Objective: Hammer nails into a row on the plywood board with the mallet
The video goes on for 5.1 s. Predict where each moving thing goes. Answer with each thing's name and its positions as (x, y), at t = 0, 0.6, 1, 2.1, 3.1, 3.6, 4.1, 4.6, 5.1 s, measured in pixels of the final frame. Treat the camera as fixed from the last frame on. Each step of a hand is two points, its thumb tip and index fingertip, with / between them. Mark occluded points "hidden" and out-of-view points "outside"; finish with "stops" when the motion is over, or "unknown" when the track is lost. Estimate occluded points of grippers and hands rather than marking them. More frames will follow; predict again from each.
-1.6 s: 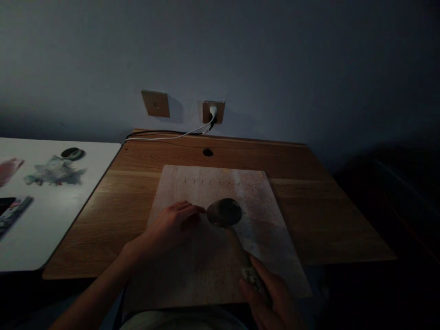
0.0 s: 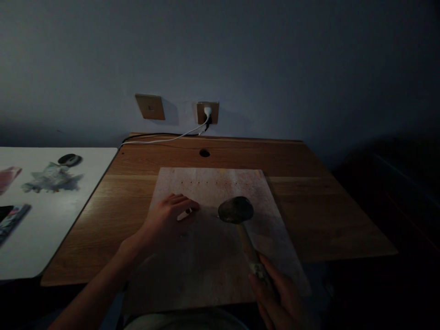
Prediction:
rubber mallet with wooden handle: (248, 247) (234, 240) (235, 241) (254, 243) (252, 236) (266, 238) (256, 241) (250, 246) (272, 244)
left hand: (191, 210)/(198, 211) (189, 215)/(201, 200) (187, 214)/(201, 199) (203, 204)/(208, 203) (204, 210)/(213, 192) (227, 208)/(231, 205) (214, 211)/(221, 210) (210, 214)/(226, 192) (232, 213)/(236, 211)
right hand: (253, 272)/(252, 258) (232, 262)/(231, 245) (234, 260)/(233, 244) (252, 261)/(248, 249) (248, 254)/(245, 242) (263, 252)/(257, 243) (254, 258)/(250, 245) (251, 265)/(248, 251) (269, 258)/(261, 252)

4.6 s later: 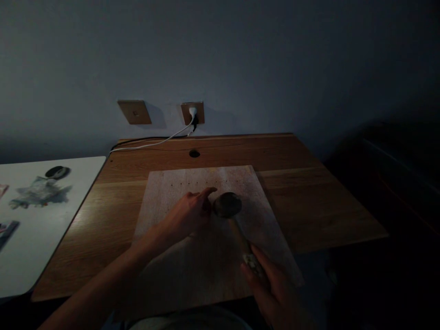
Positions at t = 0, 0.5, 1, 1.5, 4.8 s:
rubber mallet with wooden handle: (243, 243) (264, 239) (258, 244) (250, 252) hidden
left hand: (202, 214)/(217, 191) (223, 211)/(228, 209) (218, 215)/(223, 215) (213, 214)/(226, 193) (196, 219)/(199, 218)
right hand: (242, 262)/(241, 247) (259, 253)/(255, 248) (257, 262)/(253, 249) (253, 274)/(251, 258) unknown

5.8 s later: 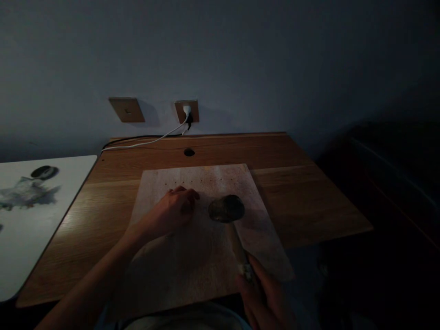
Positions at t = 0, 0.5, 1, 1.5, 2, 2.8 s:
rubber mallet with wooden handle: hidden (220, 239) (233, 238) (236, 238) (236, 239) (242, 240)
left hand: (185, 210)/(198, 202) (185, 209)/(197, 200) (184, 210)/(199, 201) (191, 212)/(198, 207) (187, 212)/(196, 210) (169, 225)/(173, 226)

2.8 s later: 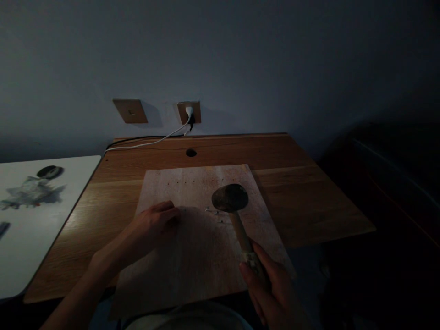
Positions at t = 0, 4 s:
rubber mallet with wooden handle: (243, 239) (257, 249)
left hand: (171, 224)/(176, 226) (205, 241)/(218, 226)
right hand: (241, 261)/(241, 243) (256, 268)/(254, 255)

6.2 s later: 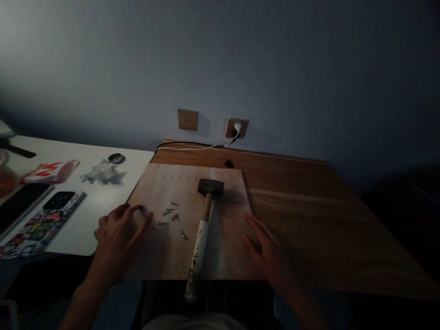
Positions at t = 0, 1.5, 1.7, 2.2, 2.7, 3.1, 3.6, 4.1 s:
rubber mallet with wooden handle: (203, 234) (305, 252) (318, 262) (318, 261) (327, 262) (325, 261) (322, 260) (325, 234)
plywood board: (192, 216) (241, 239) stops
small metal nail: hidden (236, 211) (256, 199) (277, 195) stops
right hand: (246, 234)/(242, 219) (311, 271)/(308, 247) (308, 269)/(305, 253) (322, 269)/(304, 265) (337, 270)/(314, 259) (330, 266)/(312, 260) (319, 257)/(302, 259) (314, 238)/(307, 242)

